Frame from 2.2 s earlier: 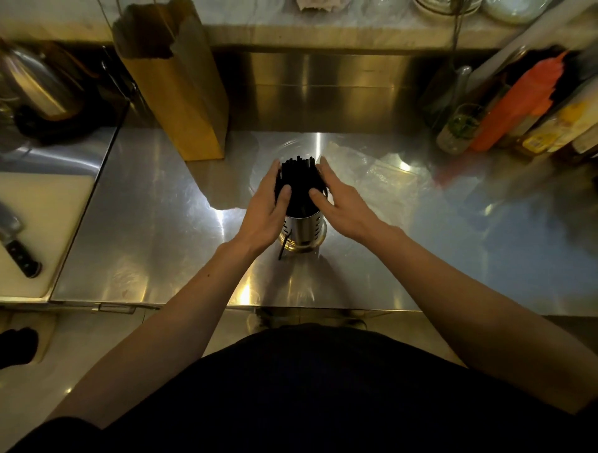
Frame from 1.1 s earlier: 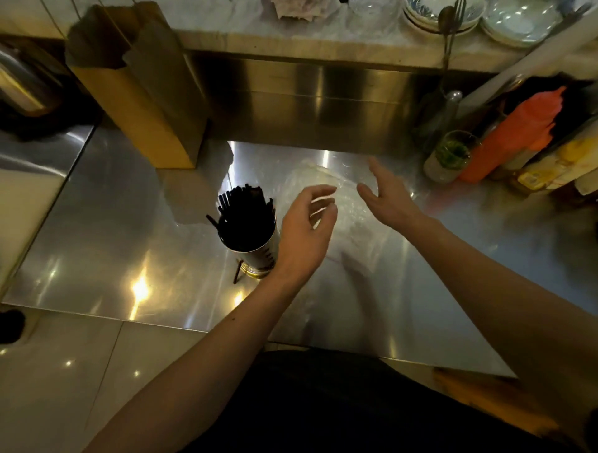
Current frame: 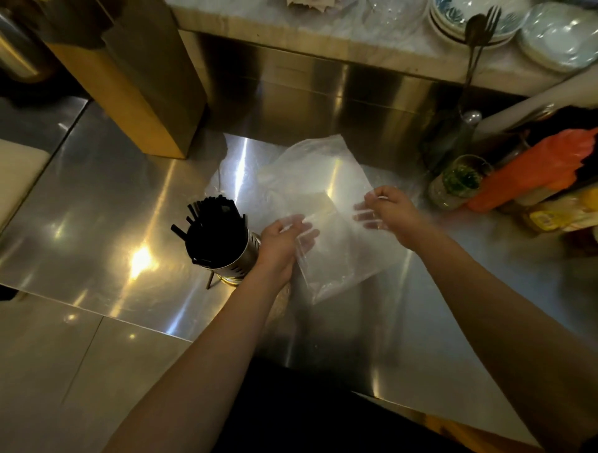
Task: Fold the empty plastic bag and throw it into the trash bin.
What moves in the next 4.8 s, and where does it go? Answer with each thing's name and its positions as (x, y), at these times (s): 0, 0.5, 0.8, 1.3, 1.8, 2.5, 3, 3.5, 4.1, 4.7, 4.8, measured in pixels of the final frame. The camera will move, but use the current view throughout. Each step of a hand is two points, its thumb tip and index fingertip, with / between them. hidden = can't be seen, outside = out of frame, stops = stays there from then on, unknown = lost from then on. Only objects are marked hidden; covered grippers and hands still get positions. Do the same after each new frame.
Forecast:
clear plastic bag: (332, 217) (347, 223) (317, 223) (201, 293) (141, 289) (210, 310) (228, 373) (194, 381) (188, 414) outside outside
left hand: (302, 223)/(305, 219) (306, 229)/(313, 218) (264, 226)/(280, 207) (135, 230)/(134, 228) (68, 234)/(116, 207) (174, 351)/(191, 280) (168, 352)/(150, 253) (203, 355)/(199, 319) (136, 376)/(181, 341) (144, 363)/(154, 428) (140, 355)/(155, 426)
right hand: (365, 197)/(364, 201) (410, 212)/(409, 206) (393, 225)/(388, 204) (302, 238)/(274, 240) (270, 232)/(242, 246) (312, 308)/(316, 252) (332, 350)/(331, 298) (246, 392)/(278, 292) (293, 365)/(275, 318) (319, 373)/(287, 428) (329, 370)/(297, 434)

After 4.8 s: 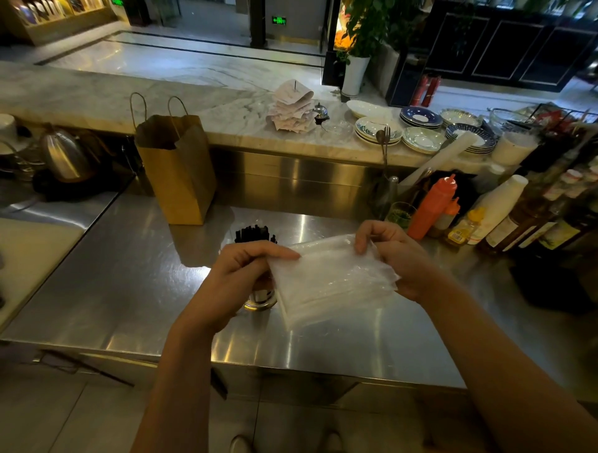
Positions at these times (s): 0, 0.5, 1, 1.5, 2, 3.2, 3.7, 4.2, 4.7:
clear plastic bag: (334, 278) (301, 253) (287, 243) (231, 241) (88, 259) hidden hidden hidden outside
left hand: (268, 256)/(297, 260) (293, 250)/(270, 224) (268, 219)/(256, 219) (199, 215)/(187, 213) (28, 247)/(26, 252) unknown
right hand: (361, 256)/(358, 255) (345, 218)/(329, 211) (307, 228)/(312, 217) (249, 205)/(256, 208) (104, 209)/(118, 216) unknown

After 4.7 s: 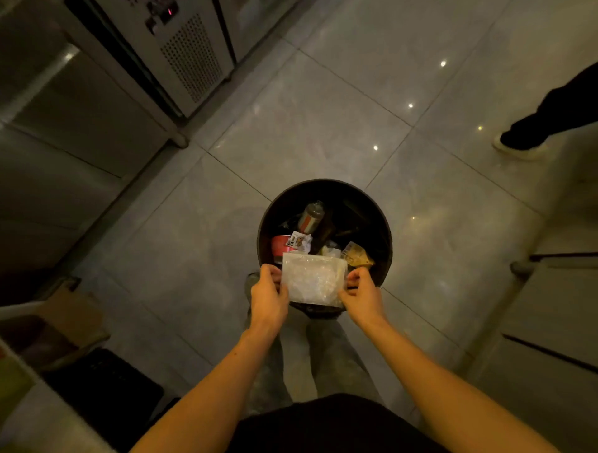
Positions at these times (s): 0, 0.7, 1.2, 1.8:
clear plastic bag: (314, 279) (301, 223) stops
left hand: (283, 281)/(281, 273) (291, 243)/(289, 235) (294, 235)/(286, 221) (287, 198)/(286, 178)
right hand: (338, 288)/(345, 279) (323, 220)/(321, 213) (310, 215)/(315, 202) (320, 175)/(333, 160)

